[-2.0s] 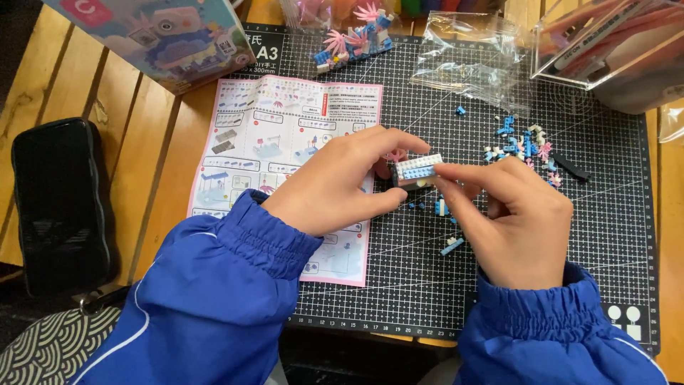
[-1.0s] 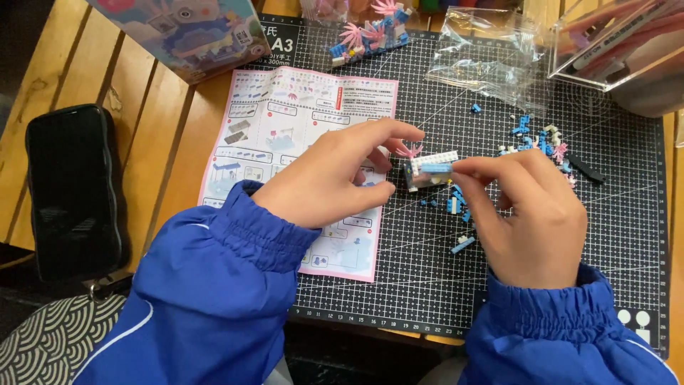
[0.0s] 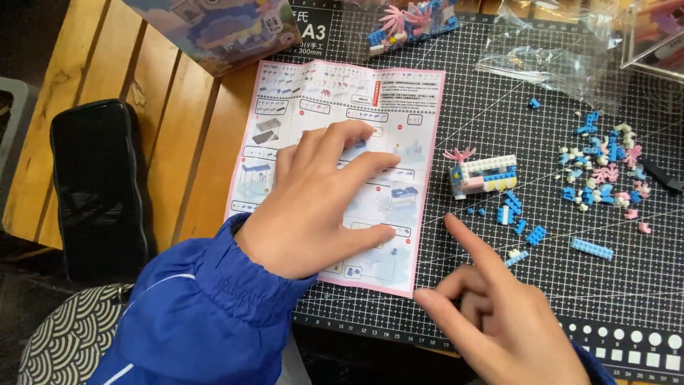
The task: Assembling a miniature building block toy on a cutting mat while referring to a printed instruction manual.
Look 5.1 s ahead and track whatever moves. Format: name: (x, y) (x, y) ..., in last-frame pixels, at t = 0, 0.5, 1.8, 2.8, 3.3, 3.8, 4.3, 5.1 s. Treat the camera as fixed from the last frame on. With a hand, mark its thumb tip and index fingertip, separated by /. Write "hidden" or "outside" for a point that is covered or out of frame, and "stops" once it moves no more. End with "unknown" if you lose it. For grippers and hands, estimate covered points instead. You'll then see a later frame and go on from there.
pink-bordered instruction sheet: (340, 176) (332, 177) (499, 362) (477, 346) (461, 317) (297, 177) (316, 157) (316, 154)
white-topped block model with pink leaf: (483, 176) (483, 176) (483, 176) (483, 176) (483, 176) (483, 176) (483, 176) (495, 169)
tiny cream brick: (513, 253) (513, 253) (513, 253) (513, 253) (513, 253) (513, 253) (515, 247) (519, 237)
left hand: (388, 238)/(392, 167) (391, 277)/(370, 165) outside outside outside (324, 270)/(368, 211) (403, 262)/(391, 200) (498, 189)/(514, 133)
right hand: (423, 296)/(446, 212) (419, 281)/(458, 208) outside/(479, 360) outside/(470, 357) outside/(463, 318) (614, 256)/(593, 239) (517, 250)/(536, 244) (520, 240)/(525, 240)

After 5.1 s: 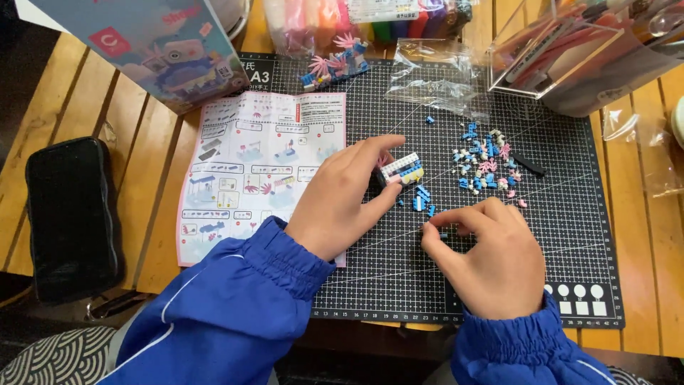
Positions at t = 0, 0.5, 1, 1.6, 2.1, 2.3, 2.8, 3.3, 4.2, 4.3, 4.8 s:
wide light blue studded plate: (483, 221) (483, 221) (483, 221) (483, 221) (483, 221) (483, 221) (483, 221) (483, 221) (483, 225) (480, 221) (394, 183)
tiny cream brick: (427, 224) (417, 167) (414, 168) (411, 169) (411, 170) (411, 169) (409, 170) (409, 168) hidden hidden hidden
left hand: (399, 184)/(402, 142) (400, 197)/(404, 162) (400, 197)/(403, 165) (399, 198)/(402, 168) (397, 197)/(402, 168) (399, 196)/(402, 167) (397, 198)/(400, 170) (396, 199)/(401, 172) (383, 189)/(391, 143) (382, 187)/(389, 144) (384, 192)/(395, 154)
right hand: (429, 226)/(434, 227) (425, 166)/(426, 166) (423, 166)/(422, 172) (418, 166)/(419, 176) (417, 170)/(417, 177) (418, 169)/(419, 176) (411, 169)/(424, 177) (416, 169)/(424, 172) (491, 235)/(490, 225) (489, 230)/(488, 225) (404, 191)/(408, 178)

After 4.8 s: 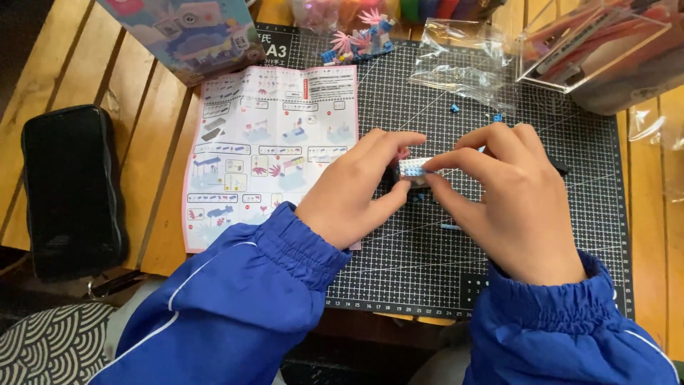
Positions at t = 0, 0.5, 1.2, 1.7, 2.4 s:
left hand: (409, 180)/(423, 141) (411, 180)/(426, 152) stops

